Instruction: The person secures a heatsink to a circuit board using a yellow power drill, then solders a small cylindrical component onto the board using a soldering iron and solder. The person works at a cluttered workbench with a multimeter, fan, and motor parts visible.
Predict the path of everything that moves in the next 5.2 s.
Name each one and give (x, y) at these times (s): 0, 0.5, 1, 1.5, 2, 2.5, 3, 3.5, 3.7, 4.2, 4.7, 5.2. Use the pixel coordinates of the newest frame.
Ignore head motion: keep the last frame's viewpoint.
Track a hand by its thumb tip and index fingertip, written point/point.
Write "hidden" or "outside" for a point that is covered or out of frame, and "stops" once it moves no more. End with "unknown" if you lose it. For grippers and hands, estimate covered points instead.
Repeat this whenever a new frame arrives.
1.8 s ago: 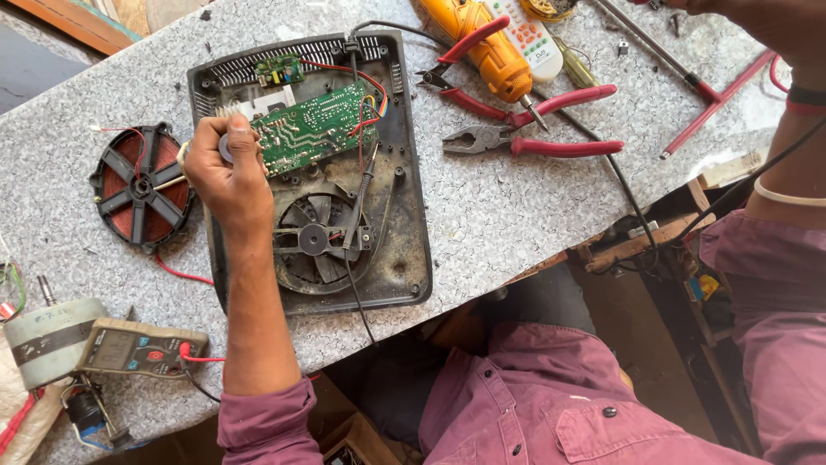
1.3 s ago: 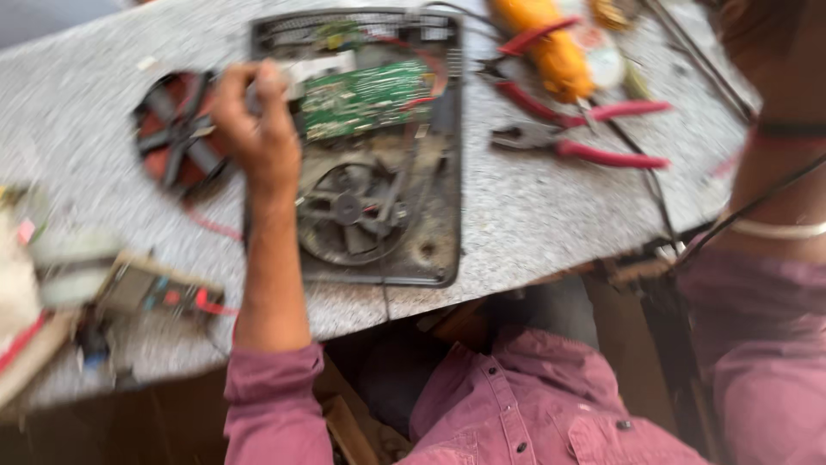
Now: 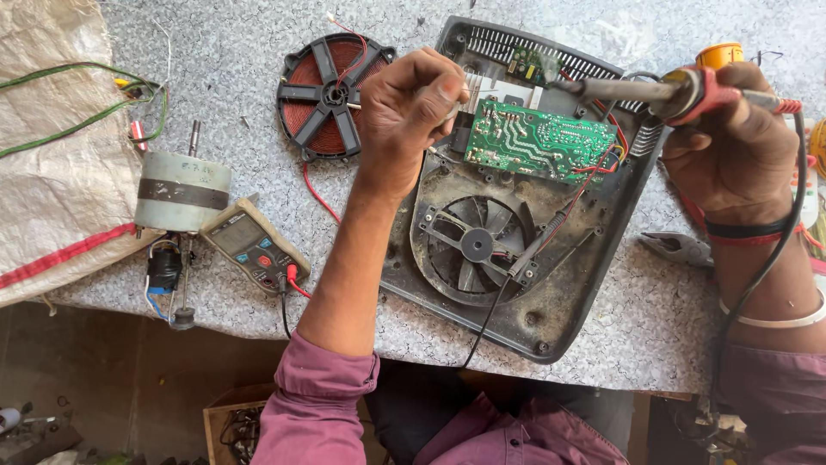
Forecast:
red and black soldering iron: (694, 94) (664, 96) (597, 135) (585, 136) (569, 154) (567, 154) (568, 150) (554, 160) stops
small solder wire spool: hidden (430, 103) (437, 113) (443, 113) (443, 113) (442, 109) stops
left hand: (453, 80)/(455, 95) (465, 95)/(455, 96) (466, 105)/(452, 102) (469, 102)/(455, 101) stops
right hand: (735, 114)/(731, 100) (710, 109)/(703, 98) (609, 155)/(626, 136) (609, 161)/(612, 139) (583, 178)/(590, 154) (577, 179)/(585, 156) (575, 173)/(584, 147) (568, 192)/(559, 170) stops

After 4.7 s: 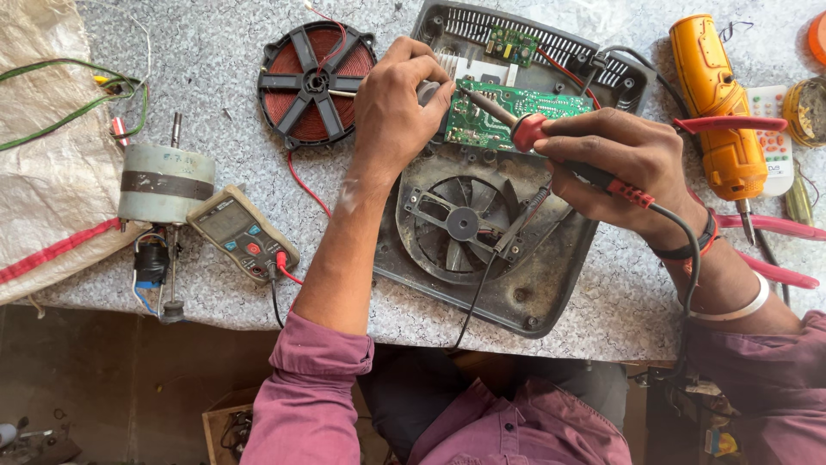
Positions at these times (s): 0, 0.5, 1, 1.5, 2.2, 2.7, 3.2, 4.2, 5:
red and black soldering iron: (536, 134) (537, 133) (537, 128) (559, 119) (550, 131) (546, 132) (529, 132) (557, 124) (554, 121)
right hand: (556, 167)/(542, 145) (553, 167)/(543, 140) (554, 159)/(547, 134) (573, 144)/(574, 118) (565, 152)/(564, 127) (569, 157)/(563, 135) (554, 156)/(540, 134) (576, 139)/(579, 124) (573, 136)/(576, 120)

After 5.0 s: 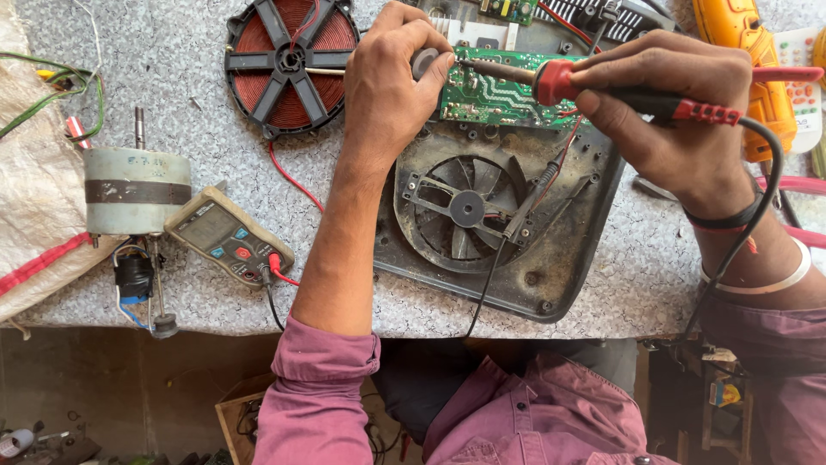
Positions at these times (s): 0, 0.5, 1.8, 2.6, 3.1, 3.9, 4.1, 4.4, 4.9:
red and black soldering iron: (560, 83) (577, 64) (561, 79) (561, 78) (604, 27) (577, 58) (570, 65) (562, 77) (558, 82)
small solder wire spool: (425, 62) (424, 62) (419, 59) (410, 51) stops
left hand: (451, 54)/(444, 48) (453, 54)/(444, 48) (446, 50)/(432, 47) (436, 36)/(425, 35) (444, 33)/(437, 34) (426, 44)/(411, 11) (426, 49)/outside (424, 46)/outside (431, 44)/outside
right hand: (583, 99)/(586, 81) (607, 54)/(598, 46) (582, 99)/(583, 84) (590, 89)/(590, 73) (633, 57)/(629, 41) (610, 77)/(611, 61) (601, 80)/(600, 66) (590, 91)/(592, 77) (580, 94)/(589, 79)

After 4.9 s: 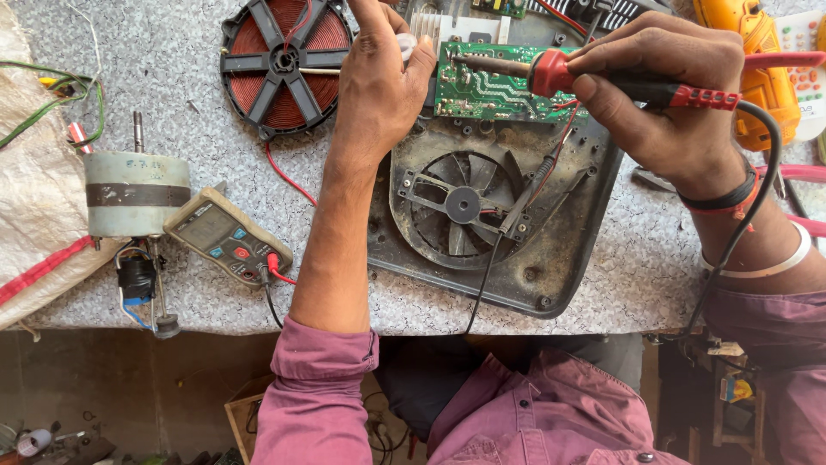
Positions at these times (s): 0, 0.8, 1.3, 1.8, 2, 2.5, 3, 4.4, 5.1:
red and black soldering iron: (555, 74) (555, 73) (552, 75) (552, 76) (551, 75) (562, 65) (549, 82) (571, 68) (566, 66)
small solder wire spool: (405, 46) (415, 59) (418, 61) (424, 64) (425, 64) (411, 55) (406, 53) (425, 59) (421, 57)
left hand: (427, 39)/outside (429, 56)/outside (431, 57)/outside (442, 61)/outside (438, 64)/outside (424, 54)/outside (422, 48)/outside (450, 54)/outside (445, 52)/(421, 18)
right hand: (577, 85)/(586, 69) (581, 82)/(585, 70) (580, 85)/(584, 73) (580, 88)/(582, 75) (579, 85)/(583, 72) (597, 84)/(592, 65) (579, 92)/(580, 76) (606, 82)/(605, 65) (604, 77)/(594, 65)

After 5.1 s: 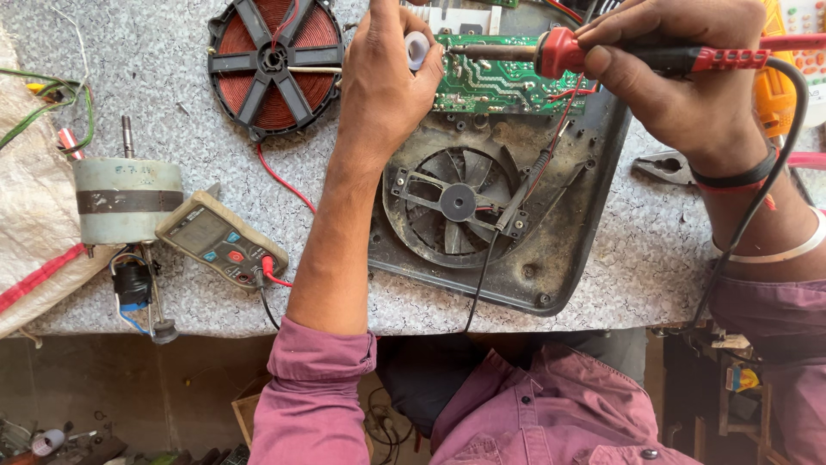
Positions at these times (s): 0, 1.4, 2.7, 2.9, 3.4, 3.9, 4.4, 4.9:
red and black soldering iron: (564, 54) (559, 59) (583, 10) (572, 16) (604, 1) outside (584, 37) (566, 49)
small solder wire spool: (414, 49) (397, 41) (462, 90) (486, 103) (478, 89) (350, 34) (396, 53) (393, 54)
left hand: (439, 43)/(413, 9) (424, 27)/(394, 5) (492, 85)/(491, 81) (517, 114)/(517, 84) (499, 101)/(510, 85) (382, 10)/(373, 17) (424, 44)/(409, 44) (420, 44)/(407, 48)
right hand: (604, 65)/(593, 52) (590, 66)/(589, 55) (530, 100)/(572, 77) (520, 111)/(560, 81) (541, 82)/(587, 68) (746, 23)/(660, 23) (613, 35)/(610, 30) (597, 46)/(590, 37)

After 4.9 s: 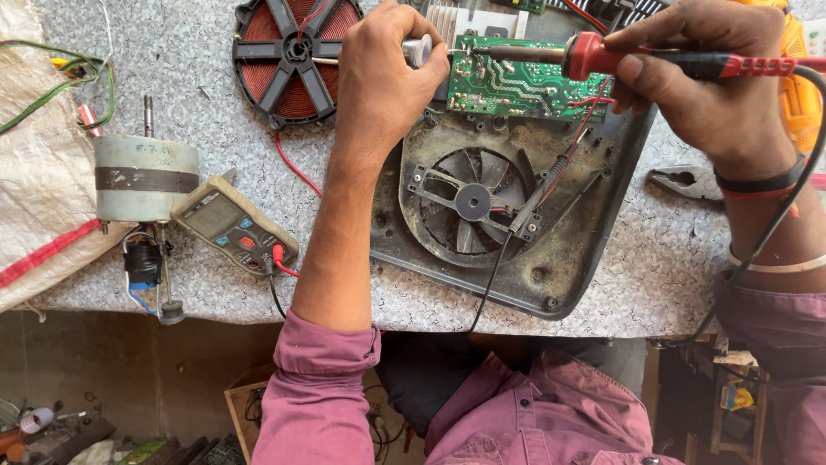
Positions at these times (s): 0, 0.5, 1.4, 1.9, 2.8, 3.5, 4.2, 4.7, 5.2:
red and black soldering iron: (591, 57) (598, 47) (591, 57) (594, 61) (587, 72) (583, 72) (581, 72) (581, 73) (567, 73)
small solder wire spool: (417, 52) (424, 55) (428, 58) (433, 60) (424, 57) (423, 56) (423, 57) (423, 56) (422, 49)
left hand: (444, 44)/(432, 47) (451, 49)/(437, 49) (452, 54)/(439, 53) (455, 57)/(444, 55) (448, 53)/(436, 50) (446, 54)/(435, 53) (447, 53)/(437, 53) (447, 54)/(436, 53) (446, 44)/(431, 42)
right hand: (623, 55)/(616, 46) (646, 36)/(628, 33) (622, 55)/(618, 45) (622, 62)/(616, 48) (614, 84)/(607, 65) (605, 86)/(604, 68) (604, 87)/(604, 64) (604, 92)/(604, 73) (601, 94)/(586, 72)

